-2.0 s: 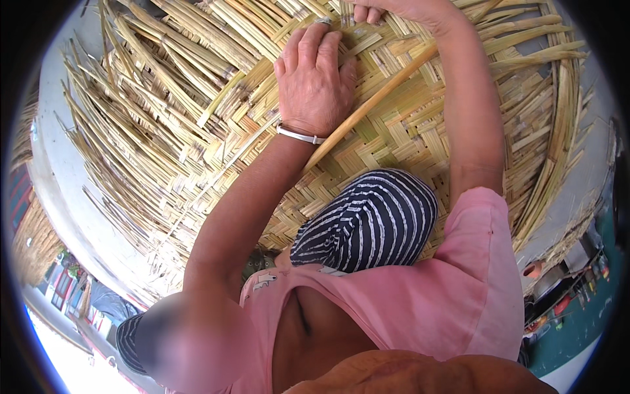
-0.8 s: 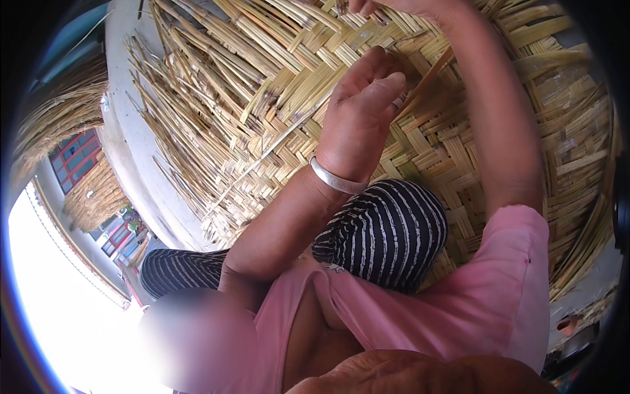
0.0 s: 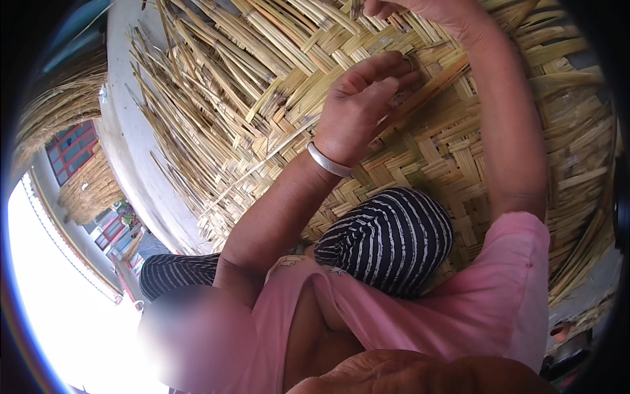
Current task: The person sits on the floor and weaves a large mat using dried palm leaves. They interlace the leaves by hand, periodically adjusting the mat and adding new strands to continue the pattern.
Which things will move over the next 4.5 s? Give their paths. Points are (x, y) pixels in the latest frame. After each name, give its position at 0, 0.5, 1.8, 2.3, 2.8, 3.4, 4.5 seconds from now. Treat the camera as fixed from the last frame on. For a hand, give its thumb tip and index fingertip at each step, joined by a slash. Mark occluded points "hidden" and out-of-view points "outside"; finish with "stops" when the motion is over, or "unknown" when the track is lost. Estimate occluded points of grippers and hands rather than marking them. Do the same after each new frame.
left hand: (395, 78)/(399, 54) (363, 53)/(366, 40) outside outside/(332, 3) (340, 4)/(345, 13) (352, 9)/(353, 22) outside
right hand: outside (354, 2)/(374, 11) (375, 19)/(365, 22) (370, 20)/(364, 22) (387, 22)/(392, 18) (380, 21)/(378, 22) (344, 0)/outside

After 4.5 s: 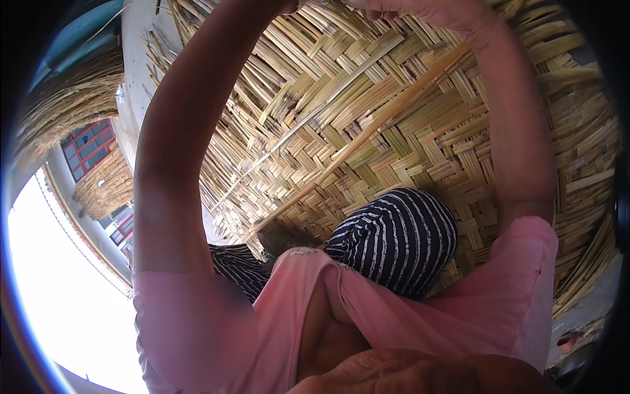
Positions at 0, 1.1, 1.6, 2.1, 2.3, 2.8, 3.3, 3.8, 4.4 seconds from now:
yellow-green palm weaving strip: hidden (348, 11) outside outside outside outside outside outside outside
left hand: outside outside/(329, 0) outside outside outside outside outside outside outside
right hand: (347, 6)/(345, 1) (373, 16)/(365, 9) outside outside outside outside outside outside outside

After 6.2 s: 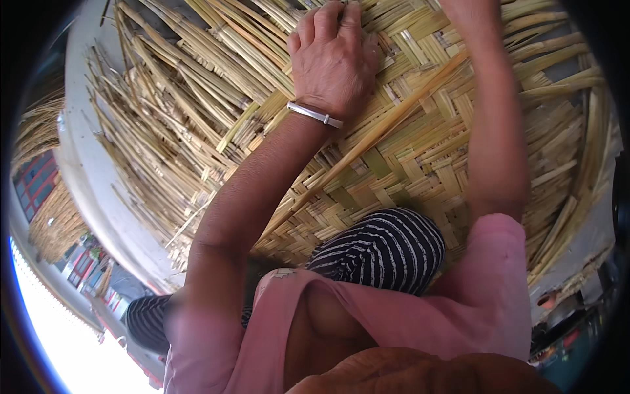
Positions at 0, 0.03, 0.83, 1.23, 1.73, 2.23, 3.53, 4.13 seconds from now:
long pale dried palm strip: hidden hidden hidden hidden hidden (546, 226) (546, 226) (528, 251)
yellow-green palm weaving strip: (384, 22) (387, 19) (366, 32) (257, 158) hidden hidden hidden hidden
left hand: (372, 43)/(357, 7) (374, 42)/(358, 7) (340, 109)/(330, 74) (291, 208)/(276, 186) (269, 202)/(267, 192) (230, 183)/(223, 171) (224, 174)/(222, 164) (227, 180)/(226, 170)
right hand: outside outside outside (450, 52)/(462, 25) (520, 212)/(538, 207) (517, 247)/(531, 244) (523, 270)/(530, 268) (516, 264)/(520, 263)

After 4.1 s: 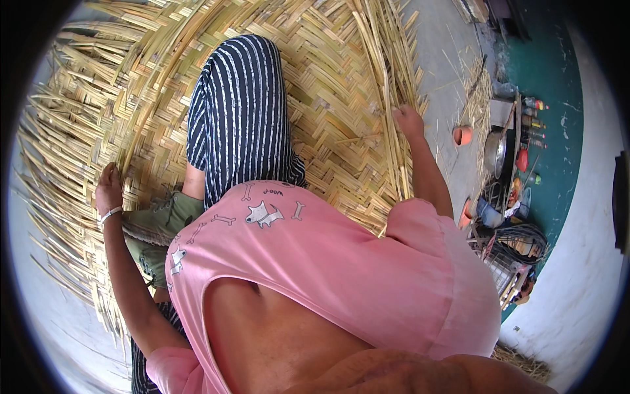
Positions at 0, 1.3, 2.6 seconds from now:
long pale dried palm strip: (392, 89) (405, 82) (392, 70)
right hand: (395, 109)/(400, 110) (410, 89)/(411, 88) (392, 78)/(391, 84)

